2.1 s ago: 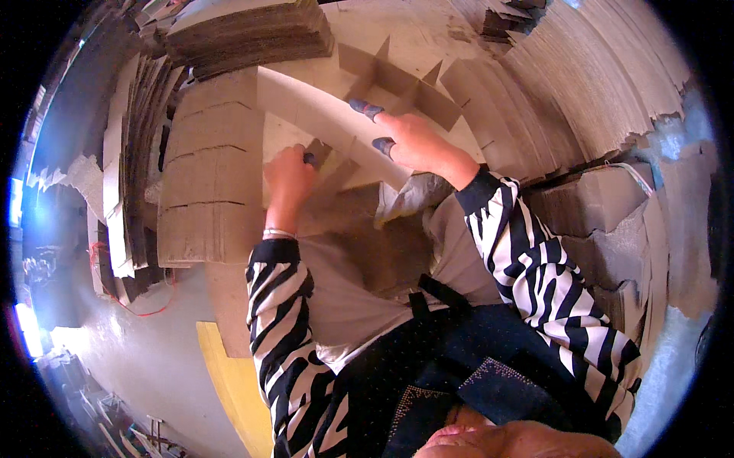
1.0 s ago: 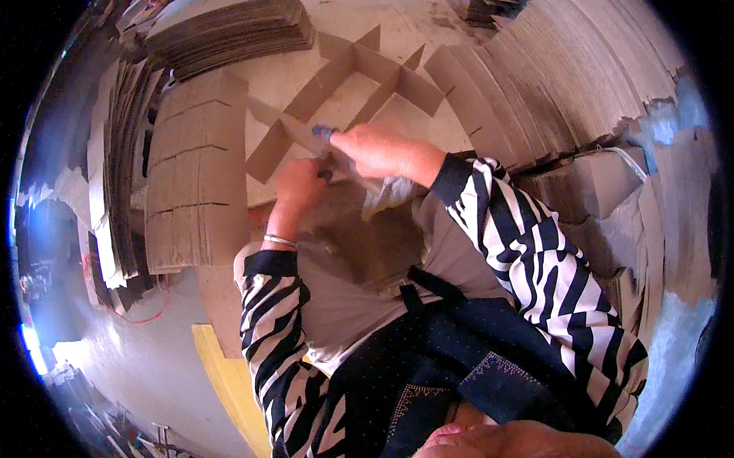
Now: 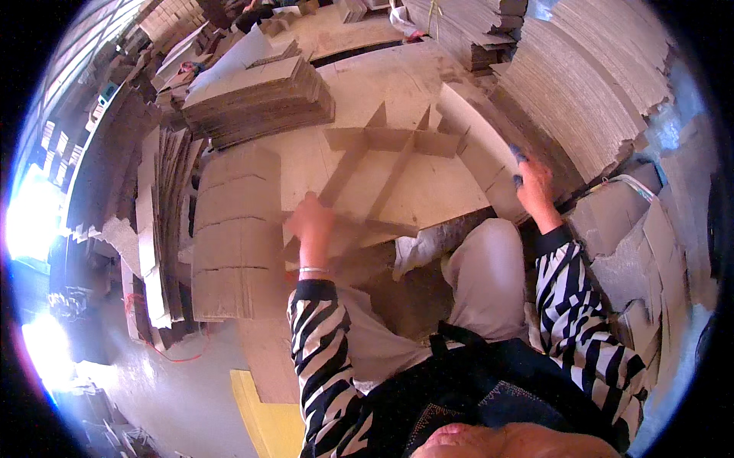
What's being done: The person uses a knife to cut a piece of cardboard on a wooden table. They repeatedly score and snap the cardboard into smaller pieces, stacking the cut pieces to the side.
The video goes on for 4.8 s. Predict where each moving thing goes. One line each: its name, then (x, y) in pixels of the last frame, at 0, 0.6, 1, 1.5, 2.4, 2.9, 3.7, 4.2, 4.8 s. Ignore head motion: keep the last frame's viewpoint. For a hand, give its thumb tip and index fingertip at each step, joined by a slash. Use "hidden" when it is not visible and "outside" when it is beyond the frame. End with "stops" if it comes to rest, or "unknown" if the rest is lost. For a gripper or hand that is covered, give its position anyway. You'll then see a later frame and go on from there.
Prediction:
interlocked cardboard divider: (365, 183) (360, 192) (359, 193) (352, 196) (360, 189) (375, 181) (289, 128) (154, 201) (145, 202)
two-slot cardboard strip: (484, 143) (384, 140) (368, 140) (360, 154) (371, 169) (382, 172) hidden hidden hidden
two-slot cardboard strip: hidden hidden hidden hidden (473, 154) (473, 154) (482, 153) (501, 120) (362, 156)
left hand: (319, 209)/(312, 202) (319, 204)/(312, 187) (320, 204)/(314, 188) (317, 204)/(311, 195) (330, 203)/(324, 197) (335, 201)/(326, 193) (280, 223)/(274, 197) (157, 247)/(149, 224) (166, 251)/(157, 234)
right hand: (519, 180)/(519, 167) (427, 148)/(416, 129) (415, 166)/(408, 151) (411, 188)/(399, 176) (427, 193)/(415, 182) (423, 191)/(410, 180) (512, 186)/(519, 159) (534, 170)/(537, 161) (419, 174)/(415, 164)

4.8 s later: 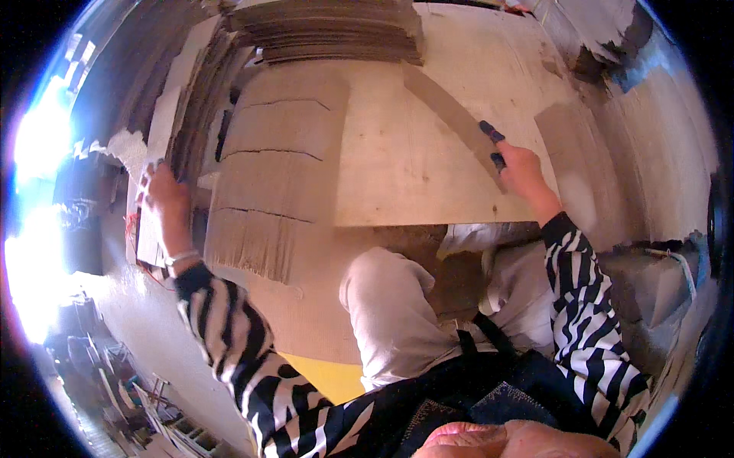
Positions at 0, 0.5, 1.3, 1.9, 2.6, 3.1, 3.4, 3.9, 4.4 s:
two-slot cardboard strip: (461, 124) (464, 120) (436, 103) (455, 146) (427, 126) (447, 138) (447, 140) (488, 135) (497, 118)
three-slot cardboard strip: hidden (327, 136) (348, 159) (437, 190) (444, 180) (453, 183) (451, 183) (468, 180) (465, 167)
three-slot cardboard strip: hidden hidden hidden hidden (362, 164) (371, 155) (391, 165) (434, 162) (429, 157)
two-slot cardboard strip: hidden (572, 174) (572, 174) (572, 174) (572, 174) (572, 174) (572, 174) (581, 169) (566, 125)
left hand: (190, 173)/(181, 152) (325, 139)/(319, 132) (350, 150)/(354, 148) (425, 175)/(426, 166) (362, 155)/(362, 150) (345, 149)/(346, 147) (394, 146)/(392, 136) (333, 255)/(326, 233) (373, 188)/(374, 174)
right hand: (508, 164)/(507, 151) (496, 164)/(492, 151) (471, 162)/(467, 154) (475, 168)/(464, 151) (464, 166)/(452, 152) (462, 169)/(449, 156) (480, 166)/(467, 151) (569, 187)/(585, 164) (572, 187)/(577, 180)

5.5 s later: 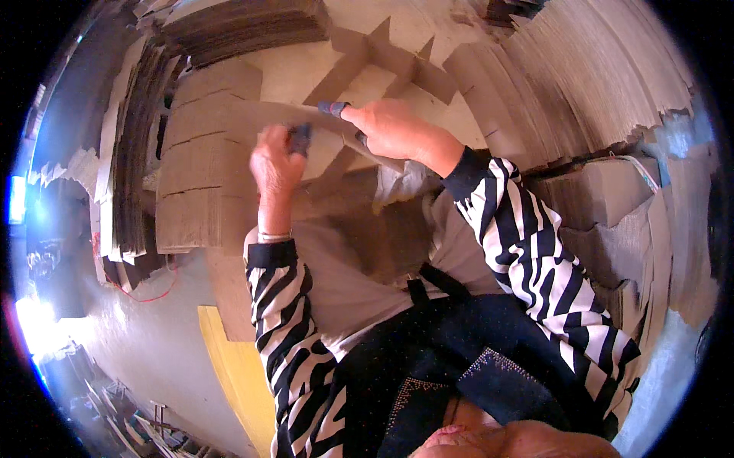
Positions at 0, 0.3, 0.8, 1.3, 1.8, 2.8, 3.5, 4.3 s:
two-slot cardboard strip: (392, 57) (392, 59) (400, 56) (403, 55) (395, 54) (395, 50) (403, 56) (366, 63)
three-slot cardboard strip: (350, 155) (375, 115) (384, 109) (387, 111) (383, 106) (404, 98) (398, 105) (351, 134)
three-slot cardboard strip: (319, 97) (321, 96) (331, 89) (336, 87) (335, 87) (336, 96) (331, 103) (303, 105)
two-slot cardboard strip: (315, 120) (325, 135) (325, 118) (333, 133) (334, 122) (334, 116) (338, 119) (325, 176)
two-slot cardboard strip: (484, 97) (484, 97) (484, 97) (484, 97) (484, 97) (484, 97) (484, 97) (403, 30)
left hand: (298, 145)/(289, 139) (324, 169)/(325, 160) (334, 167)/(339, 149) (295, 136)/(289, 121) (294, 143)/(294, 120) (297, 159)/(297, 154) (287, 157)/(287, 155) (280, 133)/(275, 119)
right hand: (366, 134)/(351, 122) (373, 149)/(351, 133) (386, 154)/(360, 130) (387, 171)/(376, 162) (381, 169)/(363, 154) (367, 131)/(352, 121) (355, 132)/(350, 127) (458, 76)/(461, 63)

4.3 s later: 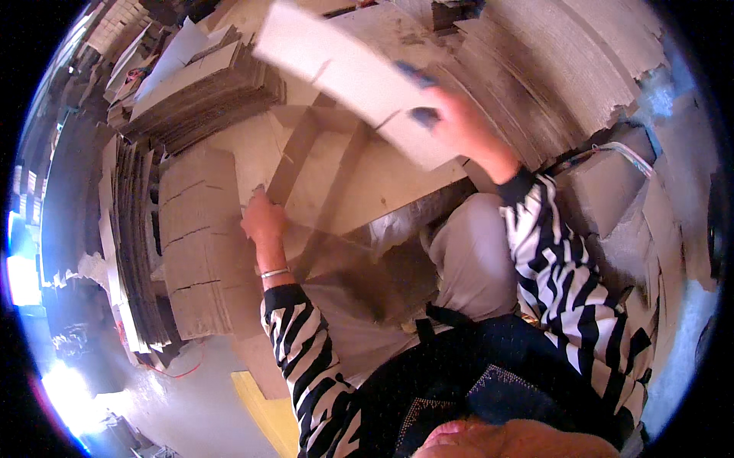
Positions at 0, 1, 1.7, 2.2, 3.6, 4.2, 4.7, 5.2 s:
two-slot cardboard strip: (333, 119) (353, 115) (345, 114) (332, 120) hidden hidden hidden hidden
three-slot cardboard strip: (284, 174) (293, 173) (292, 161) (309, 173) hidden hidden hidden hidden
two-slot cardboard strip: (356, 82) (322, 152) (317, 160) (329, 169) hidden hidden hidden hidden
two-slot cardboard strip: hidden (455, 129) (455, 129) (455, 129) (467, 102) (450, 89) (356, 143) (297, 158)
three-slot cardboard strip: hidden hidden hidden hidden hidden (222, 197) (267, 200) (317, 202)
left hand: (270, 205)/(262, 192) (279, 197)/(275, 192) (285, 180)/(283, 163) (301, 212)/(293, 196) (155, 240)/(148, 229) (229, 202)/(219, 197) (261, 200)/(262, 196) (311, 202)/(317, 196)
right hand: (419, 116)/(418, 101) (364, 170)/(357, 160) (358, 170)/(348, 164) (366, 152)/(371, 157) (512, 121)/(509, 108) (492, 114)/(487, 102) (398, 169)/(390, 164) (354, 172)/(344, 170)

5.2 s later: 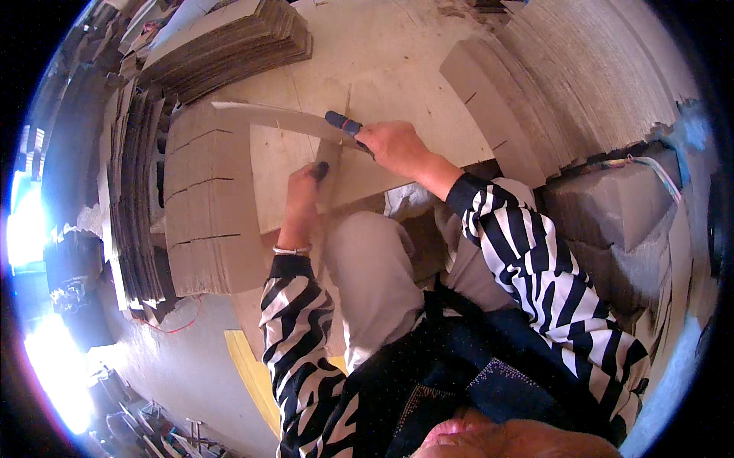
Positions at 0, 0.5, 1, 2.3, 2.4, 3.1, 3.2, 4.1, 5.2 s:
two-slot cardboard strip: (307, 124) (322, 135) (319, 123) (366, 91) (366, 91) (377, 81) (358, 92) (376, 82) (360, 88)
three-slot cardboard strip: (326, 172) (345, 177) (344, 177) (354, 155) (354, 155) (348, 192) (335, 192) (365, 150) (353, 167)
three-slot cardboard strip: hidden hidden (233, 189) (313, 149) (313, 149) (293, 169) (287, 146) (314, 125) (292, 146)
two-slot cardboard strip: (482, 109) (482, 109) (482, 109) (497, 91) (502, 65) (321, 158) (301, 174) (342, 200) (330, 210)
two-slot cardboard strip: hidden hidden hidden hidden hidden (475, 168) (475, 168) (513, 93) (323, 135)
left hand: (319, 172)/(327, 165) (314, 165)/(314, 151) (243, 172)/(237, 166) (275, 221)/(270, 206) (280, 206)/(274, 194) (279, 184)/(275, 178) (264, 192)/(259, 185) (297, 162)/(288, 154) (280, 170)/(277, 166)
right hand: (370, 144)/(359, 140) (384, 149)/(363, 131) (381, 143)/(368, 136) (530, 132)/(535, 109) (528, 124)/(532, 104) (373, 174)/(352, 147) (351, 188)/(324, 166) (547, 134)/(545, 104) (406, 153)/(389, 139)

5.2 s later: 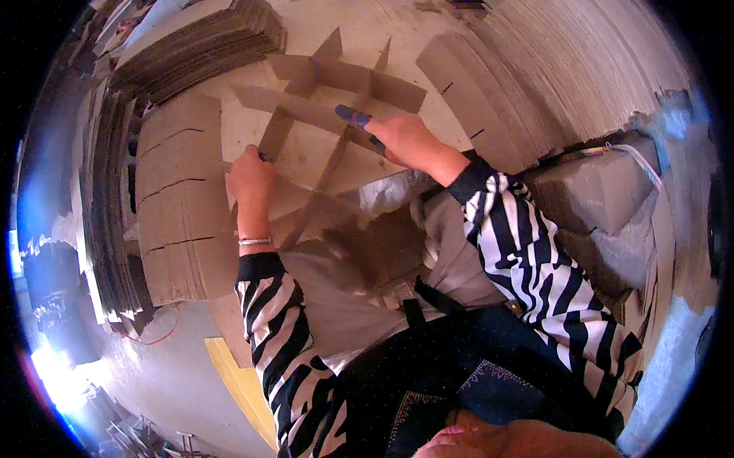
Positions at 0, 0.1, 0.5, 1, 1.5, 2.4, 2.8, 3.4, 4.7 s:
two-slot cardboard strip: (344, 78) (347, 77) (353, 77) (309, 83) hidden hidden hidden hidden hidden
three-slot cardboard strip: (273, 137) (276, 131) (283, 136) (315, 145) (53, 173) (81, 170) (81, 170) hidden hidden
two-slot cardboard strip: (315, 114) (319, 111) (321, 124) (311, 147) hidden hidden hidden hidden hidden
two-slot cardboard strip: (461, 101) (461, 101) (461, 101) (472, 101) (480, 101) (331, 97) (274, 93) (283, 116) (292, 116)
three-slot cardboard strip: hidden hidden hidden hidden hidden (202, 164) (255, 178) (294, 168) (323, 159)
left hand: (259, 163)/(256, 159) (260, 161)/(259, 156) (265, 163)/(262, 156) (327, 192)/(316, 166) (76, 221)/(66, 193) (203, 156)/(190, 149) (247, 157)/(249, 152) (286, 157)/(294, 153) (253, 153)/(261, 148)
right hand: (389, 144)/(373, 130) (382, 144)/(367, 130) (383, 144)/(368, 135) (342, 141)/(335, 145) (511, 149)/(519, 124) (385, 132)/(378, 126) (352, 131)/(346, 123) (340, 136)/(326, 128) (349, 140)/(334, 130)

